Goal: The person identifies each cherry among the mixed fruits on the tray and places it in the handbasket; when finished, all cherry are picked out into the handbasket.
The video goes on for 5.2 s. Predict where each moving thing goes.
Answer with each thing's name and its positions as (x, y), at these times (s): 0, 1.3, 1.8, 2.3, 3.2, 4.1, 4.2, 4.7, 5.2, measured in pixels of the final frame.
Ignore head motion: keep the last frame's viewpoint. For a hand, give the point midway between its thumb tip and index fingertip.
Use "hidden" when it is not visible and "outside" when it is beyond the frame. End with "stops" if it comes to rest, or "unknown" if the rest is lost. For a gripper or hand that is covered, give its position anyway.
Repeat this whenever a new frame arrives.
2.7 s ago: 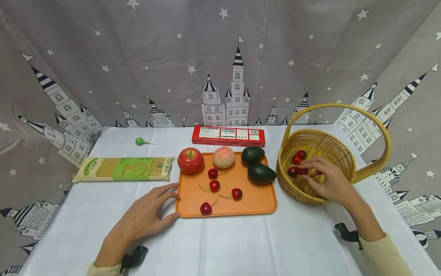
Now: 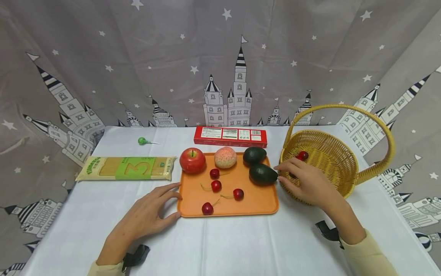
red cherry: (238, 195) (238, 195) (238, 196) (241, 197) (256, 186) (284, 178) (287, 177) (296, 175) (305, 173)
right hand: (268, 177) (233, 197) (229, 200) (231, 200) (248, 189) (276, 180) (279, 180) (289, 177) (297, 174)

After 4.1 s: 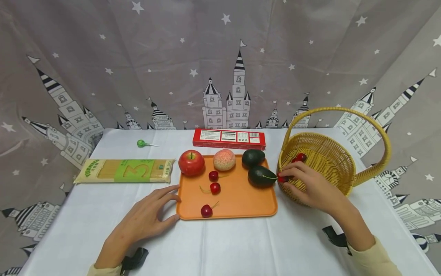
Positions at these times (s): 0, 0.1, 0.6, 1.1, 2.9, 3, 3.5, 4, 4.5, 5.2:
red cherry: (283, 179) (285, 179) (295, 177) (304, 174) (307, 167) stops
right hand: (275, 182) (278, 181) (288, 179) (296, 175) (297, 168) (297, 167) (284, 167) (261, 170) (236, 173) (209, 188)

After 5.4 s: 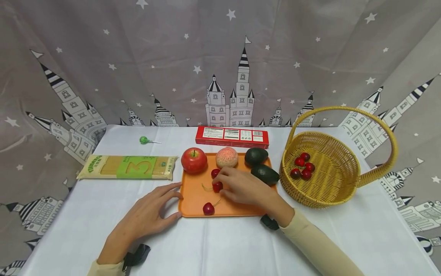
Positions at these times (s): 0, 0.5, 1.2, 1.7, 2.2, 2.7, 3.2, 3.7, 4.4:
bright red cherry: (217, 186) (221, 189) (240, 184) (264, 176) (286, 171) (301, 171) (307, 174) (303, 178) (301, 181)
right hand: (210, 190) (212, 193) (229, 189) (253, 179) (273, 174) (291, 173) (295, 175) (292, 180) (289, 181)

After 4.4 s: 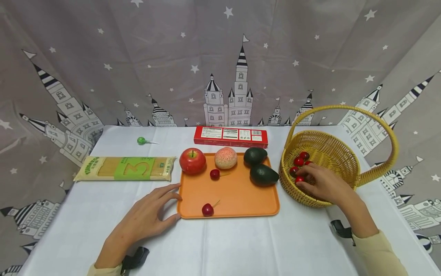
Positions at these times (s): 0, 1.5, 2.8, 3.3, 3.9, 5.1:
dark red cherry: (207, 209) (207, 209) (208, 211) (210, 211) (228, 197) (280, 172)
right hand: (288, 180) (229, 196) (201, 215) (201, 214) (219, 202) (270, 176)

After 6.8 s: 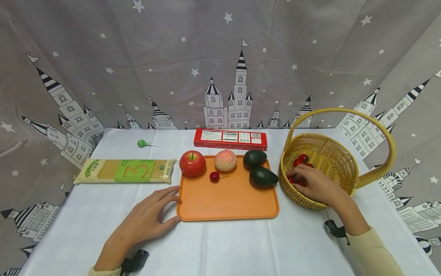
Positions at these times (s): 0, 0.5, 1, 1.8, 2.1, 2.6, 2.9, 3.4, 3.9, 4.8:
right hand: (280, 181) (280, 176) (273, 169) (240, 175) (229, 180) (216, 185) (211, 187) (205, 184) (204, 184) (210, 186)

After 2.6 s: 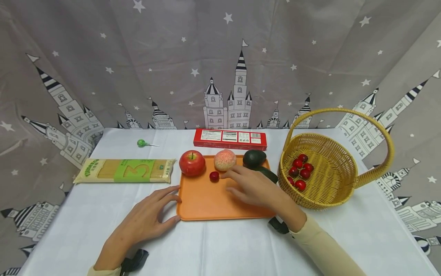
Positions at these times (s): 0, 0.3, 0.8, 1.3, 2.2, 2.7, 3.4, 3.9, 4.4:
dark red cherry: (214, 176) (214, 176) (213, 178) (215, 180) (220, 182) (233, 177) (265, 170) (287, 169) (296, 170)
right hand: (216, 184) (211, 186) (205, 184) (204, 184) (210, 186) (223, 182) (254, 174) (274, 172) (285, 173)

